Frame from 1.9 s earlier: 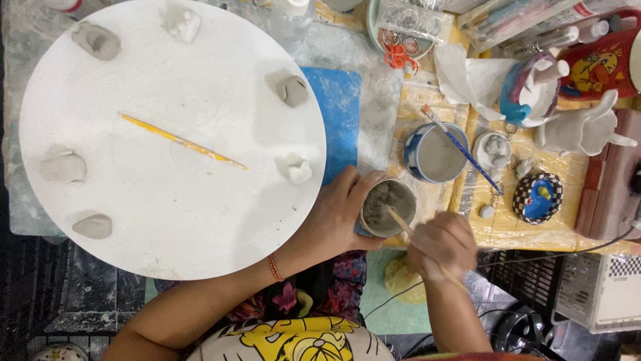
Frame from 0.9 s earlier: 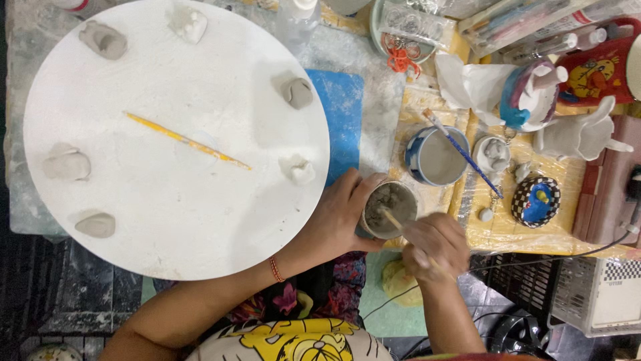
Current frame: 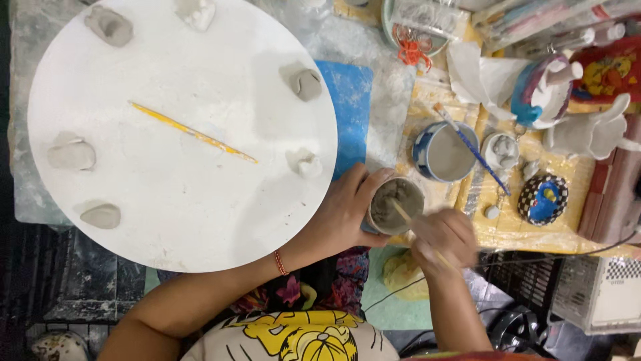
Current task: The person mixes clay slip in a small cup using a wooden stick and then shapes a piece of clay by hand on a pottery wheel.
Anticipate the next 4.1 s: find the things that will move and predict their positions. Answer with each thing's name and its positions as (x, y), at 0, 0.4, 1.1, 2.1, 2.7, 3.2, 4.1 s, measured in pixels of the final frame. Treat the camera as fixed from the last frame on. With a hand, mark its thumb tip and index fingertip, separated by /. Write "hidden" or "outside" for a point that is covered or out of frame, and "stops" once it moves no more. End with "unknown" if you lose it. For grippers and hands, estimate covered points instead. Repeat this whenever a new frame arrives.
right hand: (418, 223)/(417, 223) (418, 229)/(418, 221) (421, 231)/(411, 213) (416, 230)/(419, 223) (422, 211)/(423, 211) (426, 210)/(423, 214) (427, 224)/(423, 219)

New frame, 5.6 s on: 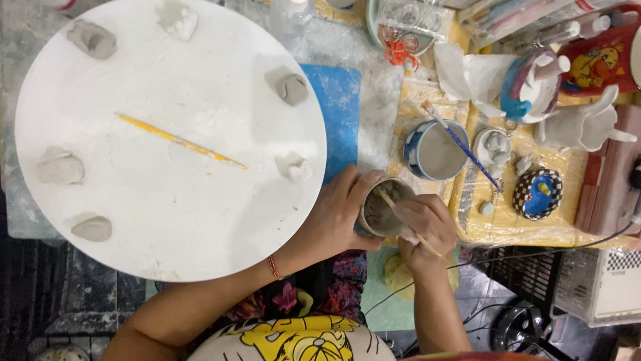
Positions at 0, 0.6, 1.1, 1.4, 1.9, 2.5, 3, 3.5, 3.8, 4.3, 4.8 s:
wooden stick: (411, 224) (413, 221) (421, 231) (413, 227) (424, 235) (402, 225) (411, 228) (431, 238) (428, 241) (418, 239) (416, 239)
right hand: (399, 218)/(402, 212) (409, 214)/(407, 216) (423, 214)/(417, 213) (404, 207)/(403, 207) (423, 213)/(418, 216) (380, 216)/(394, 213) (393, 222)/(400, 211) (425, 221)/(426, 218) (423, 221)/(421, 221) (396, 231)/(408, 218) (415, 252)/(420, 232)

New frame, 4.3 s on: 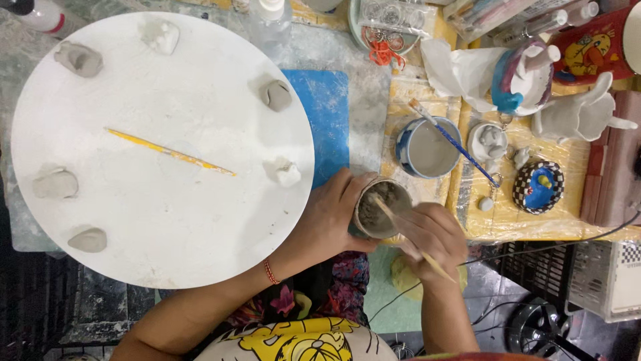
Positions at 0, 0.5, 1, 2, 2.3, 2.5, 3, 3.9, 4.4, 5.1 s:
right hand: (390, 231)/(401, 217) (409, 251)/(413, 232) (403, 250)/(403, 225) (403, 253)/(403, 227) (398, 255)/(396, 224) (399, 248)/(397, 221) (405, 257)/(414, 247) (400, 228)/(405, 229) (402, 222)/(409, 228) (420, 241)/(419, 233)

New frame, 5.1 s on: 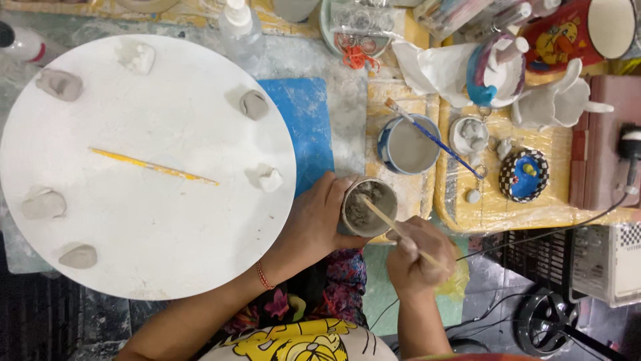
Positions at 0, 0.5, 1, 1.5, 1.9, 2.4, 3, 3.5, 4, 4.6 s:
wooden stick: (404, 234) (400, 235) (386, 221) (407, 233) (419, 218) (414, 225) (380, 236) (391, 238) (394, 236) (413, 235)
left hand: (368, 242)/(351, 181) (368, 240)/(355, 176) (369, 243)/(354, 176) (366, 247)/(363, 173) (367, 248)/(364, 172) (365, 246)/(360, 174) stops
right hand: (405, 230)/(405, 222) (386, 223)/(398, 221) (371, 217)/(385, 215) (398, 223)/(404, 223) (424, 204)/(408, 218) (432, 221)/(448, 211) (386, 251)/(387, 235) (390, 255)/(392, 238) (377, 249)/(397, 239) (422, 244)/(420, 230)

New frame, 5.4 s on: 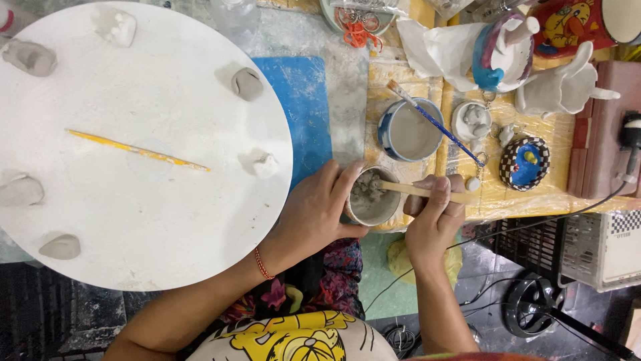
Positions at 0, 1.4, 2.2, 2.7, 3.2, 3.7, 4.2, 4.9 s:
wooden stick: (426, 193) (414, 220) (433, 220) (398, 208) (442, 220) (432, 251) (427, 236) (419, 230)
lump of wet gray clay: hidden hidden hidden hidden (372, 200) (373, 205) (370, 207) (347, 216)
left hand: (364, 235)/(361, 161) (363, 234)/(355, 161) (364, 234)/(354, 161) (368, 234)/(355, 162) (376, 238)/(358, 170) (384, 217)/(356, 206) (368, 203)/(357, 199) (340, 204)/(352, 226)
right hand: (446, 181)/(429, 191) (407, 224)/(421, 217) (438, 214)/(427, 206) (386, 206)/(388, 198) (474, 214)/(456, 214) (454, 261)/(432, 251) (454, 241)/(439, 232) (333, 253)/(359, 224)

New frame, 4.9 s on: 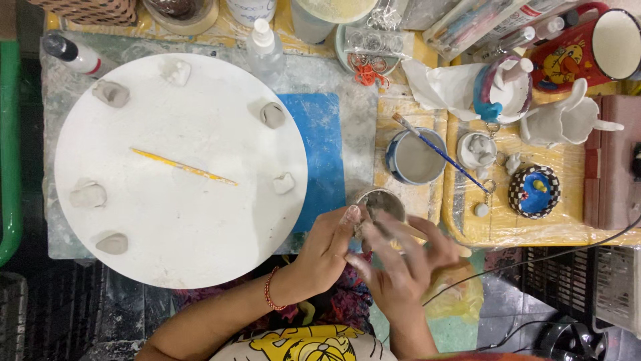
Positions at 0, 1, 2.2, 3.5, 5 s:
wooden stick: (425, 239) (438, 235) stops
lump of wet gray clay: (359, 223) (365, 222) (305, 238) (360, 226) (235, 342)
left hand: (352, 210)/(363, 233) (285, 220)/(299, 207) (299, 253)/(289, 227) (346, 239)/(351, 214) outside
right hand: (346, 256)/(370, 230) (385, 211)/(354, 214) (327, 241)/(302, 239) (360, 245)/(362, 212) (299, 296)/(272, 263)

